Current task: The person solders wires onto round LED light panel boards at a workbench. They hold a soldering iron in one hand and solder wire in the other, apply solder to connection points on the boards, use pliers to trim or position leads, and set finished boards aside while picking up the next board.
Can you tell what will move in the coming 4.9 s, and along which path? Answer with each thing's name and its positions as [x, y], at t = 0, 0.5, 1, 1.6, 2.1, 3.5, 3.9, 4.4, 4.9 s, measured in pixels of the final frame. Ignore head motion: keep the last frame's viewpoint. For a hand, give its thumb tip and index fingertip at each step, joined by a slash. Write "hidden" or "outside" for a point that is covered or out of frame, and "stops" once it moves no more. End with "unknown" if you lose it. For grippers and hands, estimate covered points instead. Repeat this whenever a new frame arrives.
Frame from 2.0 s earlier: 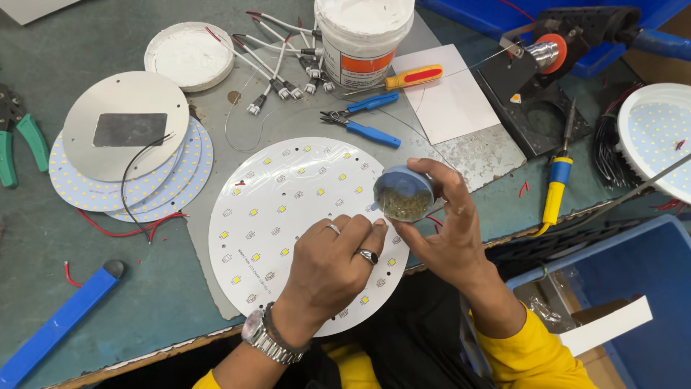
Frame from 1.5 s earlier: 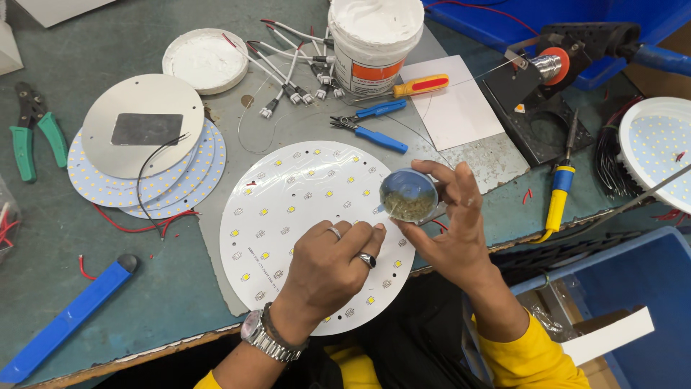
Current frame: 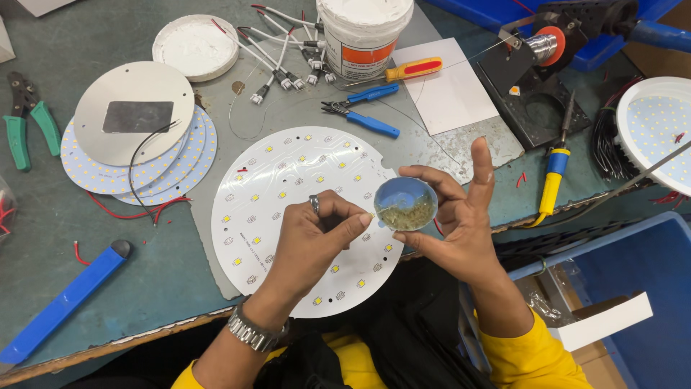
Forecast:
small blue flux cup: [406, 204] [422, 203] [409, 218] [416, 210] [441, 153] [423, 143] stops
large blue-handled soldering iron: [648, 35] [648, 35] [648, 35] [648, 35] hidden hidden hidden [629, 175] [617, 192]
short thin piece of wire: [377, 215] [377, 215] [382, 215] [370, 217] hidden [295, 255] [294, 257] stops
left hand: [368, 220]/[366, 223] [359, 222]/[357, 229] [363, 218]/[358, 227] [352, 224]/[350, 229] [298, 194]/[287, 197] [277, 263]/[274, 261] [275, 265]/[274, 262] [267, 268]/[264, 269] [271, 266]/[266, 261]
right hand: [395, 236]/[478, 142] [410, 232]/[498, 142] [405, 245]/[480, 155] [409, 242]/[489, 147] [433, 172]/[500, 100] unknown

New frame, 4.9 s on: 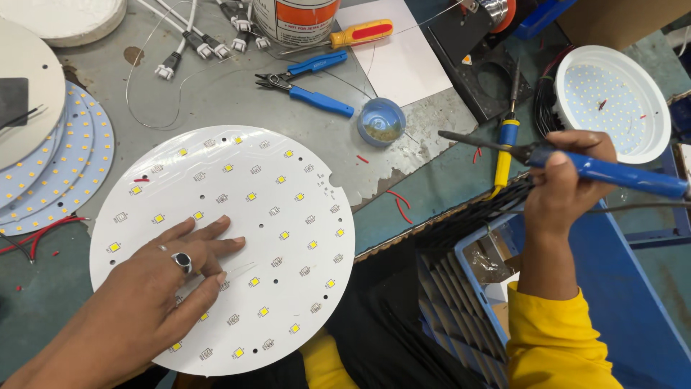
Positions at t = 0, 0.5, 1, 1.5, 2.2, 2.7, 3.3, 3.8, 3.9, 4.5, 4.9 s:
large blue-handled soldering iron: [572, 165] [542, 178] [534, 167] [544, 149] [531, 143] [500, 156] [467, 170] [447, 179] [444, 179] [432, 184] [427, 186]
short thin piece of wire: [240, 270] [242, 272] [243, 272] [247, 270] hidden hidden [274, 214] [280, 213] stops
left hand: [217, 283]/[210, 278] [218, 281]/[223, 268] [218, 282]/[214, 284] [223, 280]/[225, 272] [248, 235]/[249, 214] [286, 239]/[278, 239] [258, 227]/[252, 226] [265, 223]/[262, 217] [268, 222]/[264, 216] [271, 221]/[267, 211] [271, 222]/[270, 209]
right hand: [561, 155]/[559, 145] [514, 166]/[518, 155] [507, 156]/[511, 144] [570, 140]/[544, 142] [554, 134]/[521, 140] [519, 152]/[503, 155] [466, 162]/[471, 147] [423, 179]/[441, 164] [418, 180]/[435, 166] [394, 185]/[412, 172] [387, 189]/[406, 172]

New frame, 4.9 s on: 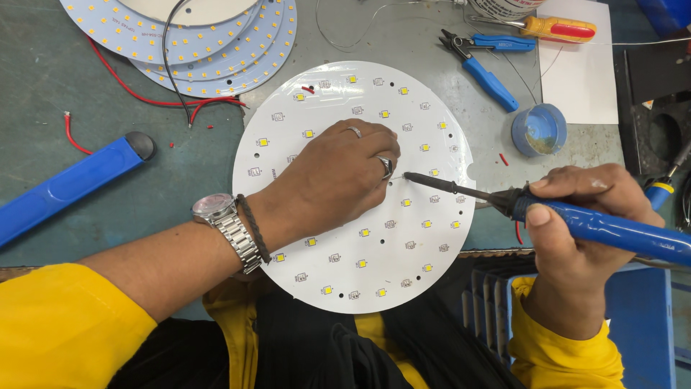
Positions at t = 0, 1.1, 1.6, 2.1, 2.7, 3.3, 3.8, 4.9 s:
large blue-handled soldering iron: [565, 216] [564, 227] [567, 220] [575, 218] [541, 222] [537, 222] [548, 221] [559, 222]
short thin piece of wire: [396, 178] [398, 177] [397, 176] [398, 175] [386, 178] [383, 176] stops
left hand: [381, 181]/[385, 168] [379, 182]/[383, 174] [378, 184]/[383, 173] [379, 183]/[382, 172] [368, 186]/[370, 173] stops
right hand: [533, 202]/[554, 192] [520, 211]/[540, 195] [527, 205]/[547, 194] [538, 200]/[559, 187] [497, 208]/[502, 193] [492, 209]/[497, 193] [504, 205]/[511, 192] [518, 205]/[525, 191]

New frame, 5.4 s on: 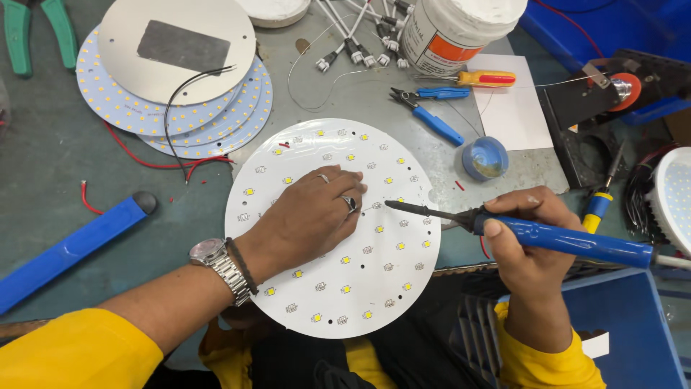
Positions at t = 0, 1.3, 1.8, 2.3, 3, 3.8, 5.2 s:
large blue-handled soldering iron: [526, 232] [516, 224] [510, 226] [508, 227] [524, 206] [527, 217] [686, 210]
left hand: [355, 216]/[359, 197] [355, 213]/[356, 195] [355, 212]/[357, 197] [355, 213]/[355, 200] [355, 214]/[357, 198] [355, 214]/[355, 200] [345, 216]/[345, 202]
right hand: [491, 220]/[498, 210] [479, 213]/[485, 202] [473, 215]/[479, 202] [469, 216]/[475, 203] [489, 194]/[495, 190] [490, 208]/[495, 198] [658, 186]/[655, 190]

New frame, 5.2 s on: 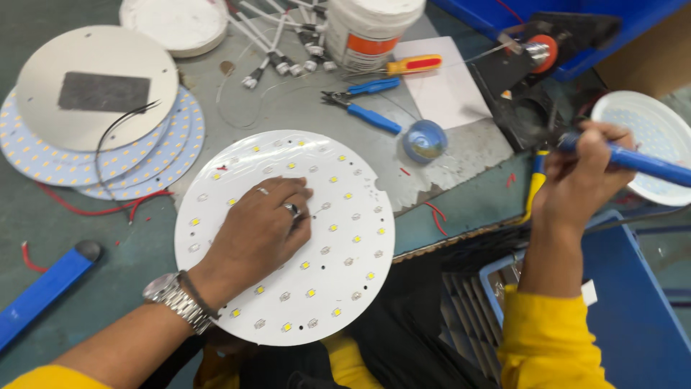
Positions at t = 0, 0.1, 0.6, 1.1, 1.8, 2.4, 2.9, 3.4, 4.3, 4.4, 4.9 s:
large blue-handled soldering iron: [607, 153] [636, 136] [686, 78] [647, 61] stops
blue-handled flush cutters: [363, 102] [363, 102] [363, 102] [363, 102] [363, 101] [364, 102] [374, 104] [400, 90] outside outside outside
right hand: [591, 135]/[590, 138] [638, 121]/[636, 124] outside [611, 61]/[592, 62] [378, 130]/[370, 75] [384, 134]/[366, 82] [397, 125]/[369, 82] [418, 112]/[396, 70] [515, 20]/outside [524, 8]/outside [584, 2]/outside

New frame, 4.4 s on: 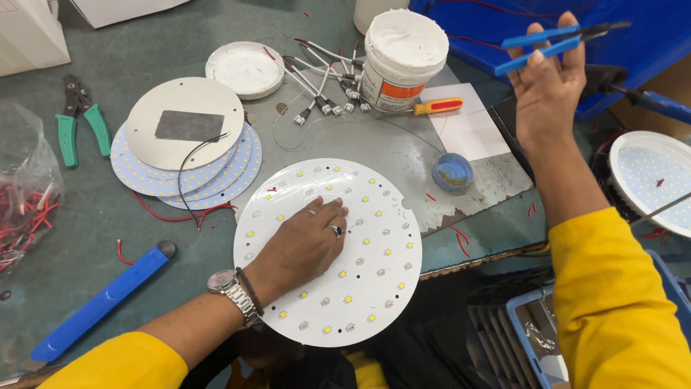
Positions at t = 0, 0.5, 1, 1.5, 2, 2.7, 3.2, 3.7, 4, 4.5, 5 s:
small blue flux cup: [452, 173] [452, 173] [452, 173] [452, 173] [452, 173] [452, 173] [452, 173] [452, 173] [452, 173] [451, 169] [410, 196]
blue-handled flush cutters: [558, 41] [562, 42] [440, 202] [411, 210] [394, 207] [382, 213] [381, 209] [440, 128] [447, 125] stops
left hand: [338, 237]/[339, 225] [339, 233]/[338, 226] [333, 241]/[335, 231] [336, 245]/[337, 232] [340, 243]/[339, 238] [344, 238]/[351, 223] [342, 238]/[350, 225] [341, 241]/[341, 235] [339, 241]/[343, 228] [281, 169]/[278, 157] [330, 228]/[326, 222]
right hand: [536, 60]/[567, 22] [586, 55]/[560, 21] [444, 226]/[424, 187] [414, 236]/[393, 202] [410, 231]/[387, 198] [401, 232]/[377, 209] [405, 222]/[385, 197] [442, 139]/[436, 116] [459, 121]/[451, 100] [442, 194]/[466, 128] [389, 224]/[438, 158]

